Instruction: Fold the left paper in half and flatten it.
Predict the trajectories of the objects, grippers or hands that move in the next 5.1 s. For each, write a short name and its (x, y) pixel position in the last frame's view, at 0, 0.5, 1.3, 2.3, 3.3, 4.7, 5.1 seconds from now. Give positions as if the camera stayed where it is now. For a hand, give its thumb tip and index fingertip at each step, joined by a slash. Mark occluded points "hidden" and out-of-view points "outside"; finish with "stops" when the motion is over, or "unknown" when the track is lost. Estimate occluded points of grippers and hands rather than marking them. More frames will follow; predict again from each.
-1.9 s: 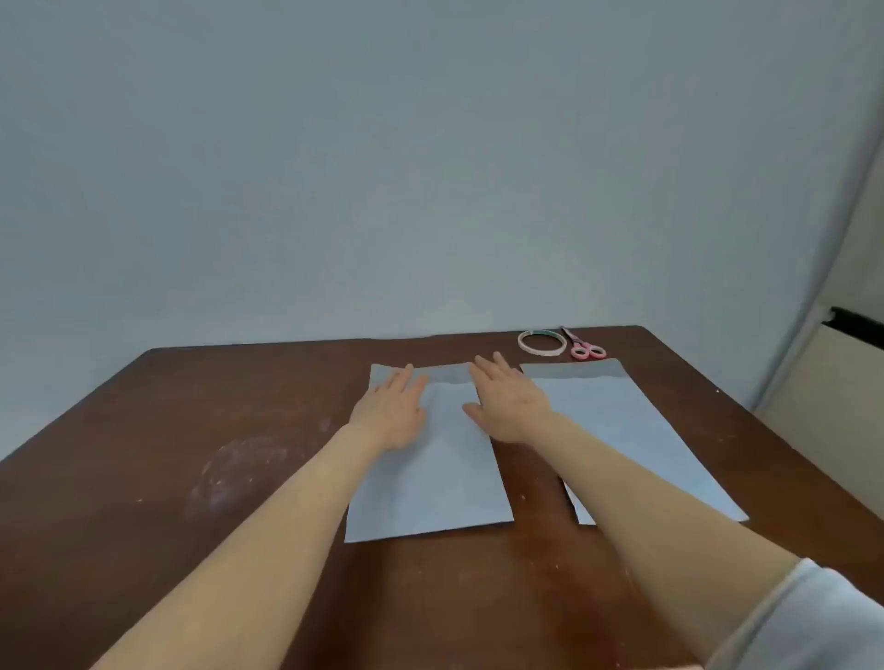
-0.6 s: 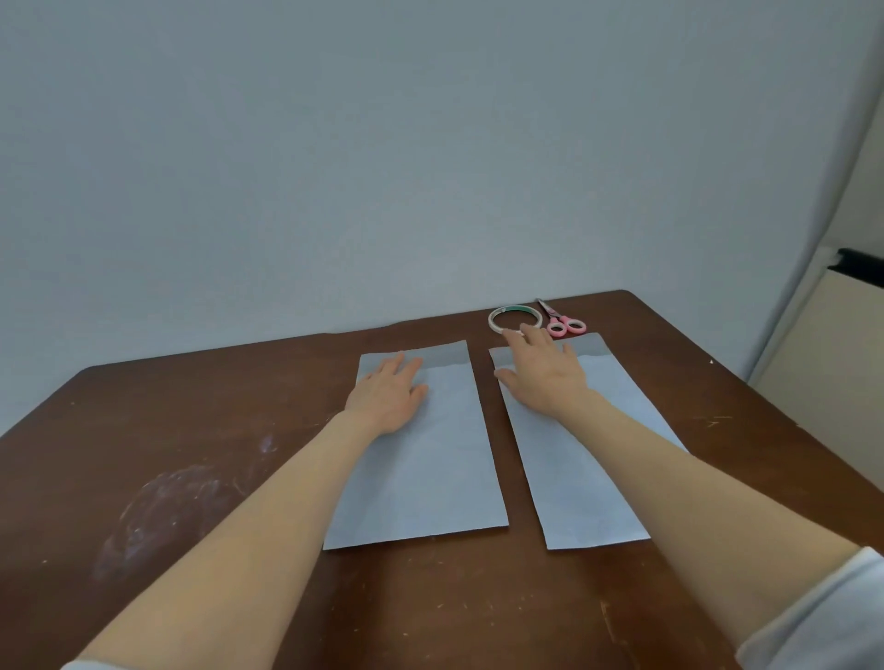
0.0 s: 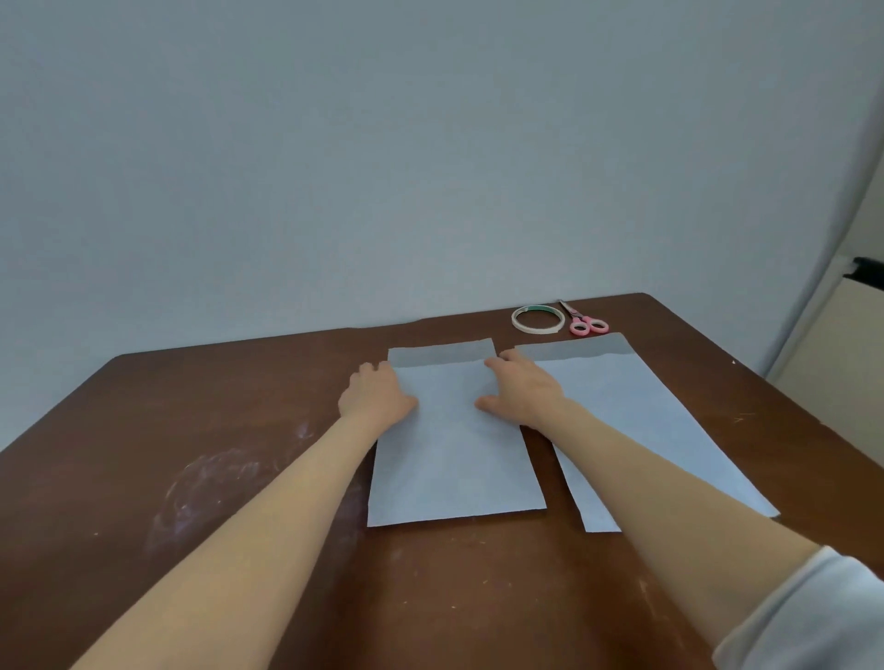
white paper sheet with gray strip: (450, 431) (451, 429) (446, 412) (450, 416) (445, 389) stops
left hand: (410, 400)/(386, 373) (406, 380)/(384, 373) (393, 369)/(397, 360) (383, 361)/(371, 355) (378, 382)/(356, 363) (372, 404)/(362, 379) (376, 410)/(370, 390)
right hand: (475, 399)/(489, 364) (483, 380)/(502, 364) (499, 355)/(479, 350) (475, 358)/(474, 352) (486, 359)/(478, 360) (500, 386)/(484, 386) (496, 402)/(490, 395)

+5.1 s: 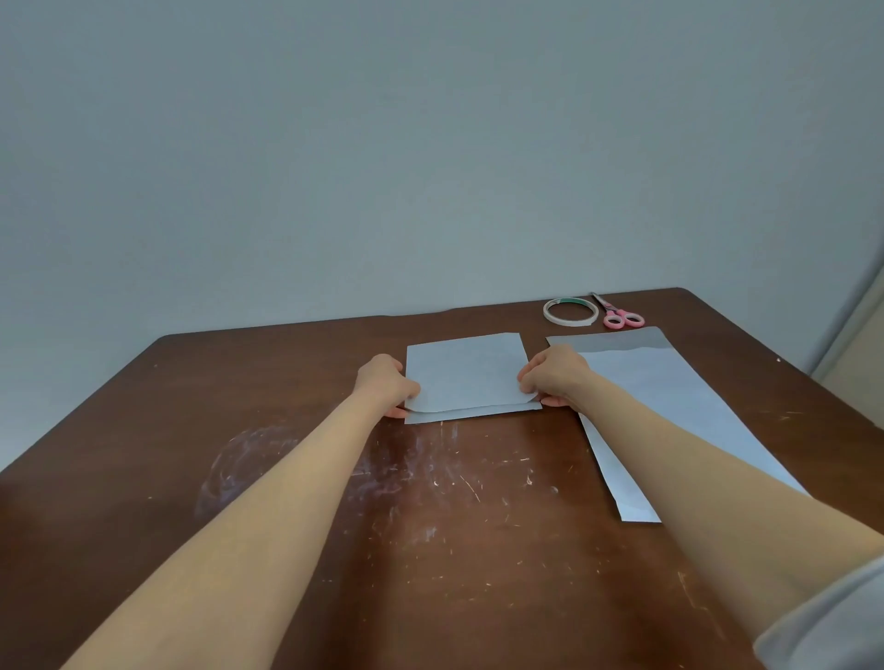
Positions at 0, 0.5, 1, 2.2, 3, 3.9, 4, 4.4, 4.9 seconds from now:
left hand: (410, 393)/(404, 374) (432, 385)/(418, 371) (423, 337)/(408, 326) (421, 376)/(398, 349) (429, 357)/(434, 324) (463, 378)/(471, 362) (464, 377)/(473, 366) (465, 355)/(474, 341) (476, 363)/(475, 337)
right hand: (529, 390)/(522, 383) (512, 320)/(527, 318) (513, 320)/(520, 329) (525, 367)/(521, 362) (528, 368)/(523, 369) (536, 370)/(532, 371) (537, 369)/(532, 371) (537, 376)/(533, 376) (460, 344)/(464, 333)

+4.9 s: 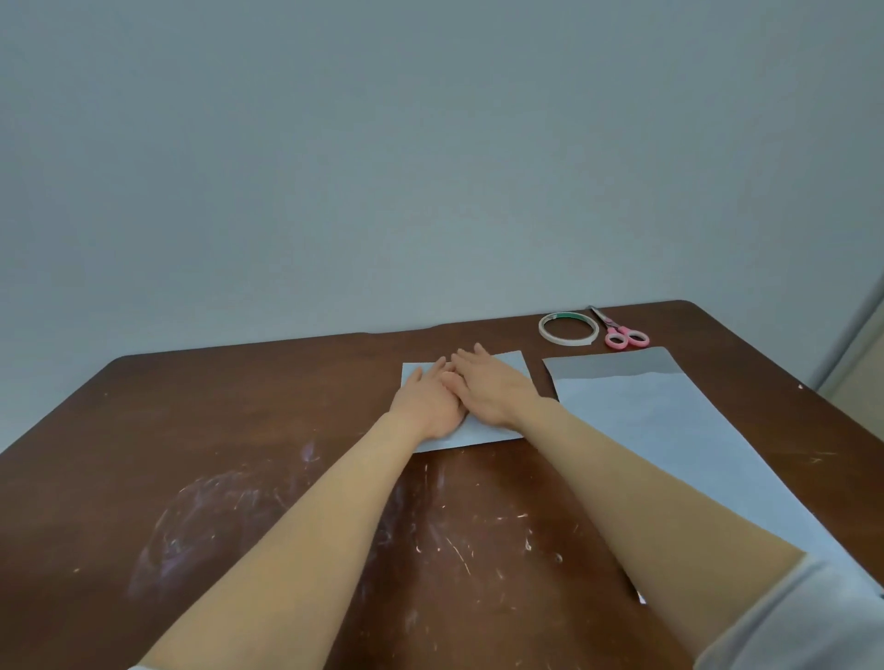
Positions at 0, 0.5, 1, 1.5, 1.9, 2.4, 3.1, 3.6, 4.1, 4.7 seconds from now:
left hand: (465, 392)/(464, 360) (470, 394)/(444, 366) (469, 400)/(466, 371) (470, 416)/(466, 381) (469, 415)/(450, 381) (469, 388)/(465, 359) (441, 383)/(428, 355) (462, 409)/(462, 379) (461, 383)/(456, 357) (444, 391)/(439, 362)
right hand: (447, 372)/(452, 357) (472, 379)/(496, 359) (486, 394)/(476, 375) (487, 410)/(491, 380) (485, 410)/(495, 379) (484, 384)/(482, 361) (495, 376)/(501, 350) (492, 396)/(500, 375) (476, 384)/(478, 357) (478, 390)/(490, 360)

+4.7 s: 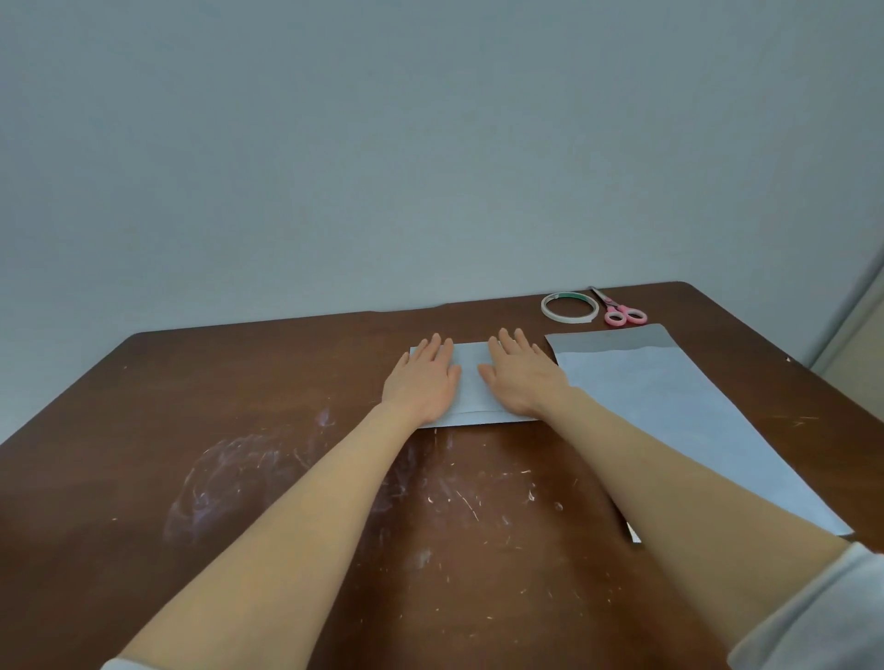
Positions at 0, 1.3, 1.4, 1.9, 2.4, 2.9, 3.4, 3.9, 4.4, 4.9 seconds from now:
white paper sheet with gray strip: (470, 384) (470, 384) (470, 384) (470, 384) (470, 384) (486, 411) (483, 414) (484, 407) stops
left hand: (452, 363)/(447, 337) (464, 387)/(466, 357) (465, 387)/(466, 358) (461, 377)/(464, 343) (470, 417)/(475, 377) (474, 438)/(487, 407) (441, 412)/(438, 419) (443, 381)/(440, 373) (434, 366)/(420, 363) (422, 376)/(415, 374)
right hand: (484, 361)/(495, 334) (477, 384)/(479, 355) (477, 385)/(479, 355) (490, 367)/(488, 339) (481, 432)/(487, 380) (494, 455)/(499, 406) (521, 415)/(515, 405) (528, 381)/(559, 384) (536, 366)/(572, 382) (538, 376)/(556, 390)

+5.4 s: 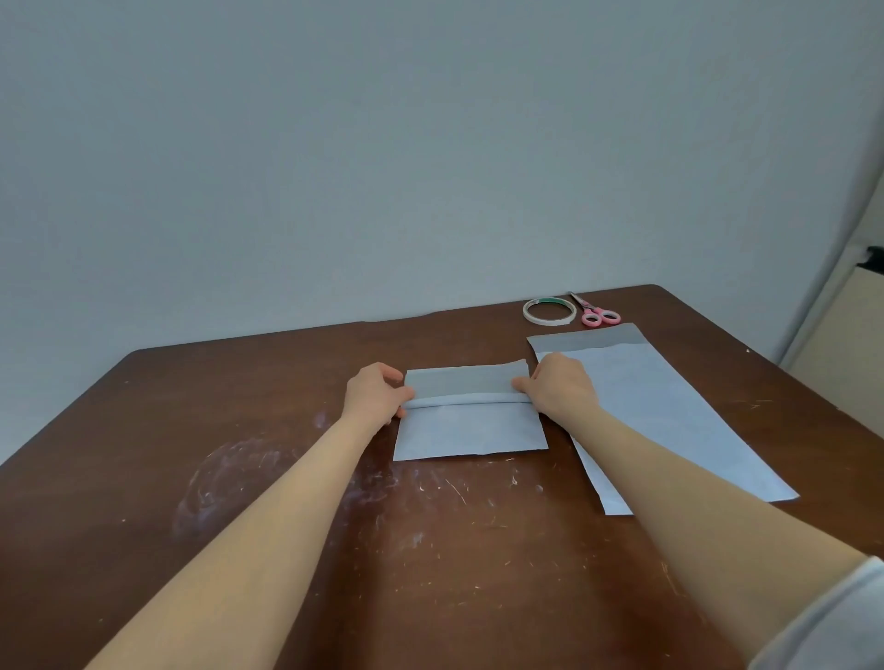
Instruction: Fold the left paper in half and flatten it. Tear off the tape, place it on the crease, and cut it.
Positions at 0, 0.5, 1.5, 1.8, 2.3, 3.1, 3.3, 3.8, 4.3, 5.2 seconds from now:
roll of white tape: (550, 311) (550, 311) (550, 311) (550, 311) (550, 311) (550, 311) (550, 311) (550, 311) (550, 311) (519, 295)
left hand: (408, 388)/(399, 376) (405, 375)/(396, 361) (418, 371)/(399, 353) (416, 388)/(400, 367) (412, 391)/(400, 377) (405, 377)/(394, 362) (405, 370)/(396, 357) (398, 353)/(400, 343) (476, 316)/(482, 308) (520, 297)/(523, 288)
right hand: (517, 378)/(538, 391) (534, 382)/(536, 389) (537, 381)/(532, 376) (540, 380)/(541, 358) (536, 383)/(533, 367) (532, 379)/(533, 361) (531, 367)/(531, 358) (524, 352)/(517, 352) (548, 326)/(548, 314) (524, 294)/(518, 297)

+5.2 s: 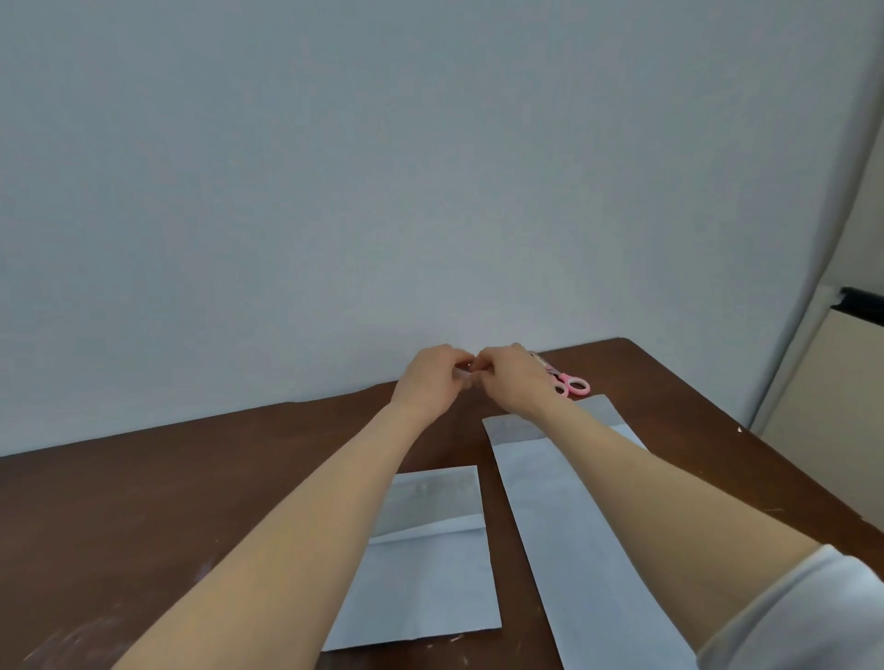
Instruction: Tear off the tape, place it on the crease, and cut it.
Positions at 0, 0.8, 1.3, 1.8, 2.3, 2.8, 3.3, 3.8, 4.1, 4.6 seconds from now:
roll of white tape: (470, 369) (477, 403) (461, 399) (502, 408) (502, 423) (478, 424) (462, 406) (475, 404) (467, 399) (474, 437)
left hand: (470, 373)/(474, 359) (464, 374)/(468, 368) (412, 383)/(422, 359) (479, 404)/(471, 369) (467, 400)/(471, 384) (465, 399)/(466, 377) (442, 397)/(440, 369) (449, 412)/(448, 402) (442, 392)/(448, 393) (414, 390)/(407, 388)
right hand: (475, 369)/(469, 371) (473, 381)/(475, 401) (492, 365)/(471, 379) (528, 367)/(501, 383) (518, 391)/(493, 411) (507, 366)/(501, 380) (454, 402)/(443, 398) (450, 422)/(458, 415) (447, 410)/(453, 412) (462, 382)/(463, 425)

